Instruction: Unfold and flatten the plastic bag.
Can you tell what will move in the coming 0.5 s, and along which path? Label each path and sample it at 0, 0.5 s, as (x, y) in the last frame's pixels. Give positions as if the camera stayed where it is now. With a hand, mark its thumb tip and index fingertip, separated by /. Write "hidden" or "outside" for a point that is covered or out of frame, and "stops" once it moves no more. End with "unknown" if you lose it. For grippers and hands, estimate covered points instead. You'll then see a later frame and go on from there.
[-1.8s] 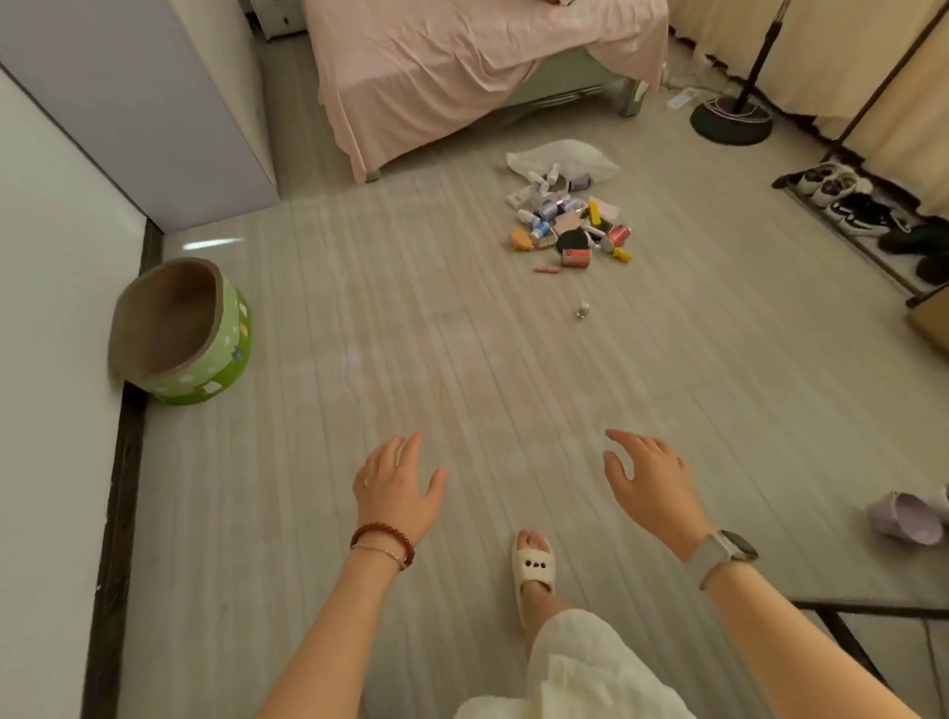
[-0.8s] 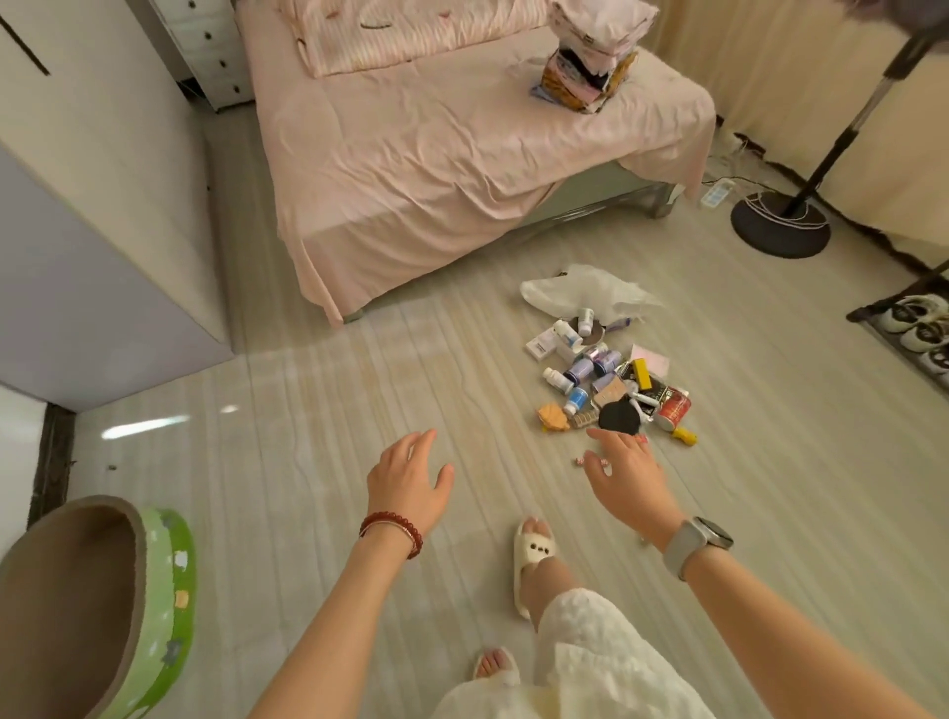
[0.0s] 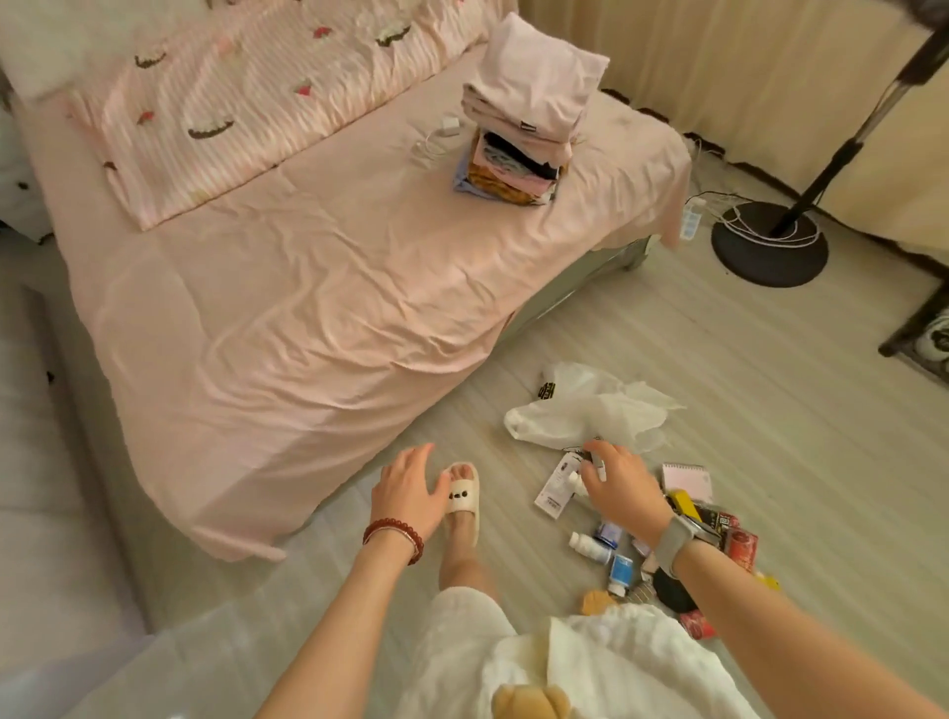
left hand: (444, 468)/(428, 439) (523, 264)/(524, 253)
right hand: (584, 460)/(584, 442) (611, 324)/(619, 327)

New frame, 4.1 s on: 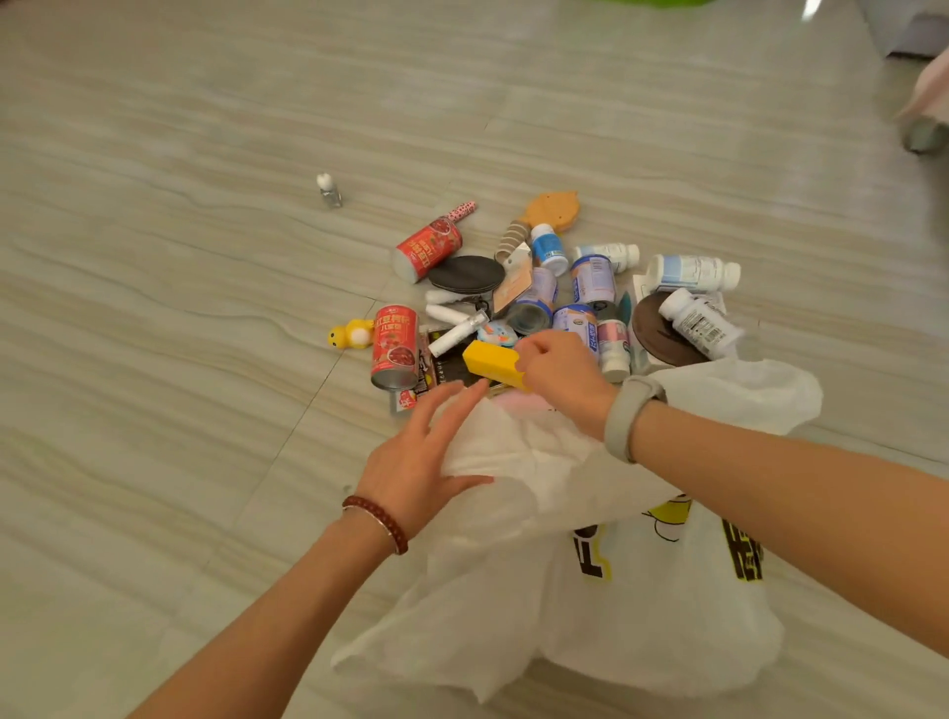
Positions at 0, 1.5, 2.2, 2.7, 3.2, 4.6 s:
white printed plastic bag: (593, 541) (496, 572) (465, 560) (469, 610) (455, 583) (493, 615)
left hand: (500, 471)/(485, 380) (405, 610)/(412, 582) (458, 547)/(451, 519) (434, 513)/(438, 499) (467, 486)/(441, 512) (383, 470)/(389, 475)
right hand: (520, 338)/(514, 355) (534, 546)/(500, 509) (511, 504)/(509, 507) (515, 485)/(499, 471) (495, 527)/(495, 479) (541, 521)/(527, 467)

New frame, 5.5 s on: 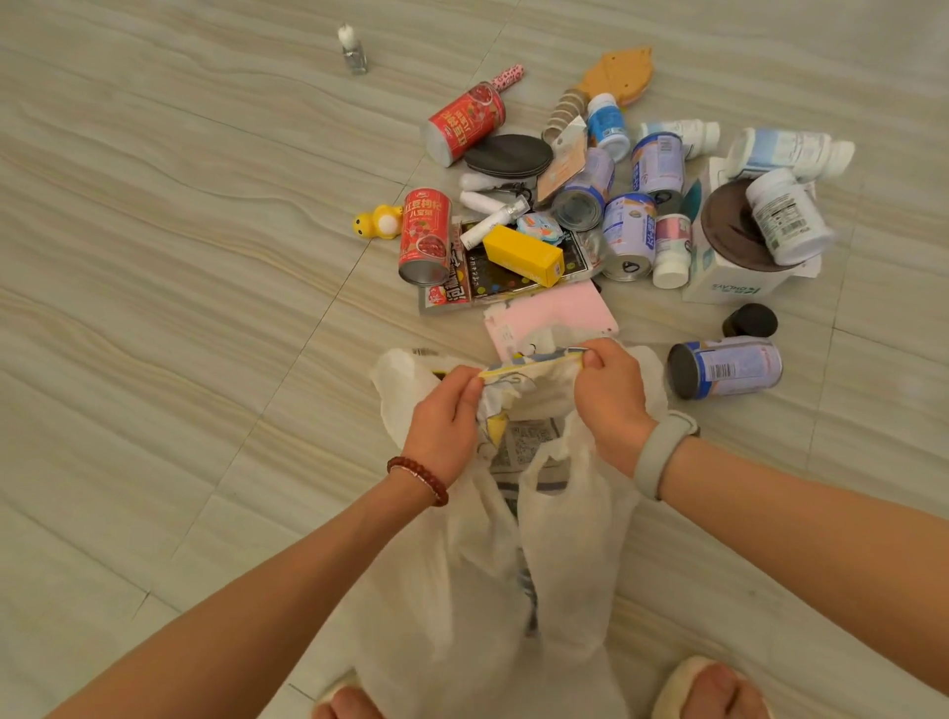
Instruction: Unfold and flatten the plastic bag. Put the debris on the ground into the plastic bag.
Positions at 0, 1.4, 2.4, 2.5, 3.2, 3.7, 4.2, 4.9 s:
white printed plastic bag: (504, 519) (468, 506) (501, 481) (501, 481) (501, 481) (501, 481) (501, 481) (428, 532)
pink spiral notebook: (552, 319) (552, 319) (562, 323) (570, 319) (545, 292) (448, 512) (423, 482) (423, 482)
lavender and blue can: (725, 368) (725, 368) (698, 366) (693, 369) (686, 345) (502, 505) (505, 446) (464, 439)
left hand: (479, 373)/(490, 384) (463, 507)/(455, 395) (547, 329)/(497, 284) (573, 356)/(531, 284) (509, 276)/(505, 250) (432, 467)/(439, 446) (407, 418)/(387, 378) (401, 395)/(396, 350)
right hand: (597, 350)/(573, 343) (526, 490)/(475, 412) (681, 384)/(688, 315) (671, 388)/(686, 329) (637, 348)/(681, 294) (480, 532)/(478, 445) (485, 447)/(512, 354) (469, 440)/(437, 392)

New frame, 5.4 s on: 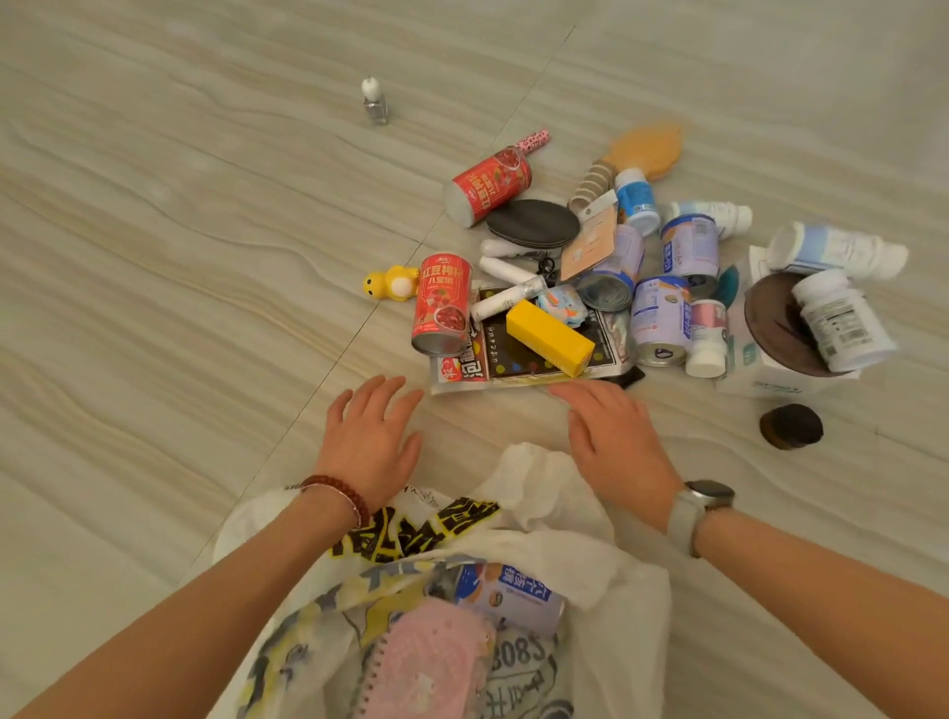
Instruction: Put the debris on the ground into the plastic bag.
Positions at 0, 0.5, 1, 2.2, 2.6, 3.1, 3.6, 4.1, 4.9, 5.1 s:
white printed plastic bag: (460, 593) (460, 593) (460, 593) (435, 694) (348, 614) (360, 532) (365, 478) stops
red food can: (442, 302) (445, 290) (412, 464) (368, 546) (263, 468) (250, 454) stops
black cosmetic tube: (629, 378) (605, 419) (553, 487) (351, 559) stops
yellow rectangular box: (550, 336) (550, 336) (550, 336) (550, 336) (550, 336) (550, 336) (530, 327) (548, 314) (307, 491) (313, 503)
slim white tube: (507, 298) (507, 298) (507, 298) (507, 298) (507, 298) (507, 298) (507, 298) (495, 249) (340, 555) (340, 555)
left hand: (421, 437)/(415, 400) (473, 316)/(421, 270) (422, 515)/(403, 419) (359, 586)/(361, 507) (267, 492)/(236, 420) (269, 350)/(268, 332) (449, 315)/(447, 289) (473, 281)/(457, 273) (258, 504)/(238, 492) (201, 505)/(137, 510)
right hand: (568, 409)/(545, 381) (619, 463)/(607, 433) (531, 482)/(524, 430) (490, 567)/(440, 490) (400, 459)/(354, 395) (368, 366)/(361, 326) (534, 342)/(546, 307) (559, 315)/(553, 289) (312, 475)/(310, 449) (332, 433)/(330, 382)

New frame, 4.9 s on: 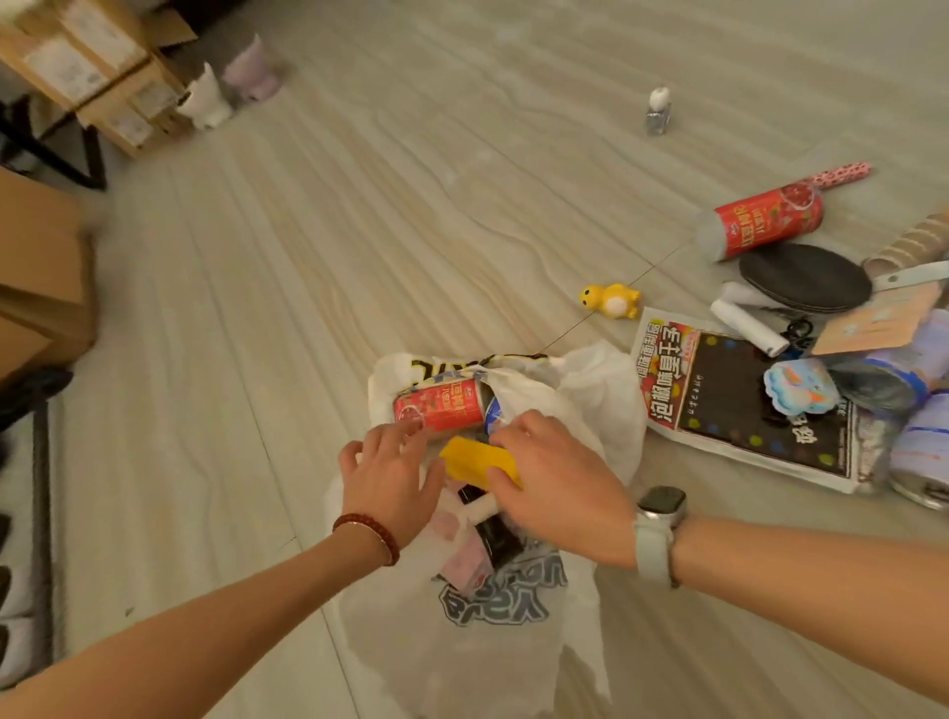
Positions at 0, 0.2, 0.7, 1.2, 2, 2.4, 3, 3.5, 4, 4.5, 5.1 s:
white printed plastic bag: (482, 556) (482, 556) (431, 519) (468, 506) (525, 456) (525, 456) (525, 456) (525, 456) (456, 524) (482, 523) (455, 519)
dark foil snack packet: (749, 400) (749, 400) (749, 400) (749, 400) (727, 388) (752, 380) (579, 330) (443, 500) (442, 516) (442, 498) (465, 476)
small blue cartoon case: (801, 387) (801, 387) (801, 387) (801, 387) (792, 448) (896, 362) (822, 197) (479, 412) hidden hidden hidden
left hand: (442, 454)/(431, 436) (405, 432)/(367, 416) (338, 387)/(345, 390) (496, 352)/(490, 334) (711, 453)/(725, 392) (688, 424)/(703, 426) (556, 195)/(563, 211) (427, 407)/(435, 412) (414, 410)/(422, 409) (378, 398)/(370, 409) (316, 357)/(314, 367)
right hand: (489, 454)/(492, 430) (513, 425)/(526, 381) (539, 313)/(545, 318) (609, 377)/(594, 361) (787, 453)/(777, 407) (882, 349)/(871, 320) (815, 179)/(799, 147) (474, 398)/(467, 378) (453, 495)/(437, 417) (481, 522)/(460, 465) (526, 485)/(487, 448)

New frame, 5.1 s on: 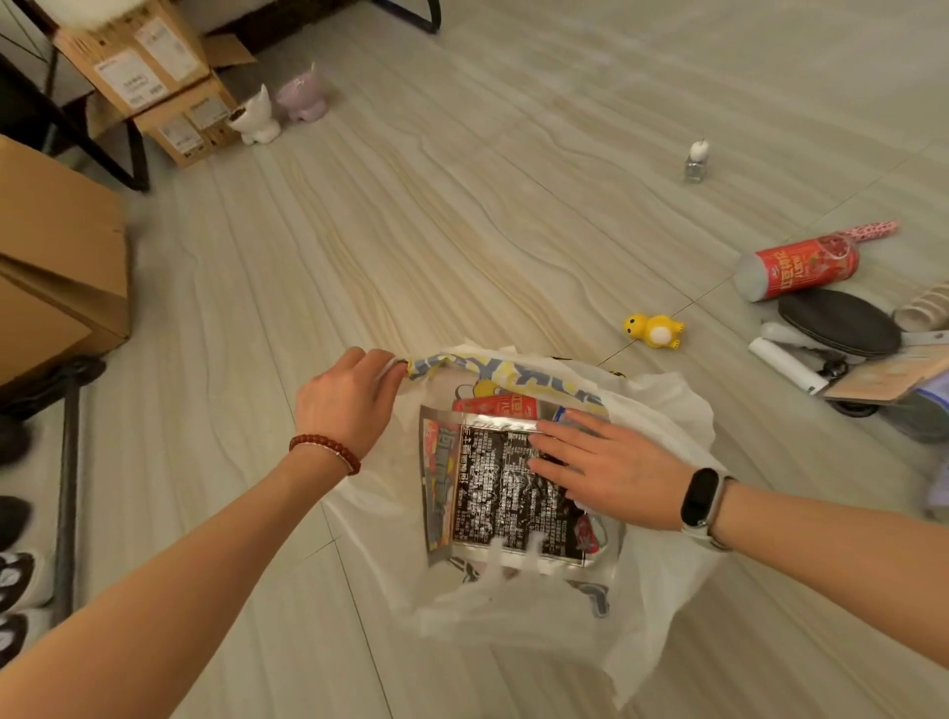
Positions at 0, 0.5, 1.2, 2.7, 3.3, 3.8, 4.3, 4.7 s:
white printed plastic bag: (519, 526) (536, 530) (540, 540) (503, 503) stops
white cylindrical stick: (787, 365) (787, 365) (787, 365) (794, 282) (541, 502) (514, 575) hidden hidden
flat peach packet: (890, 374) (890, 374) (890, 374) (896, 343) (599, 476) (555, 509) stops
lavender and blue can: (925, 411) (925, 411) (925, 411) (925, 411) (925, 411) (925, 411) (925, 411) outside
left hand: (402, 359)/(389, 370) (444, 479)/(446, 428) (483, 317)/(468, 322) (791, 288)/(771, 273) (539, 535)/(523, 507) (670, 448)/(653, 441) (899, 440)/(886, 403) outside/(924, 351)
right hand: (580, 499)/(543, 460) (642, 437)/(597, 381) (617, 404)/(588, 357) outside/(945, 305) (628, 420)/(600, 395) (746, 399)/(718, 370) (939, 510)/outside (899, 549)/outside

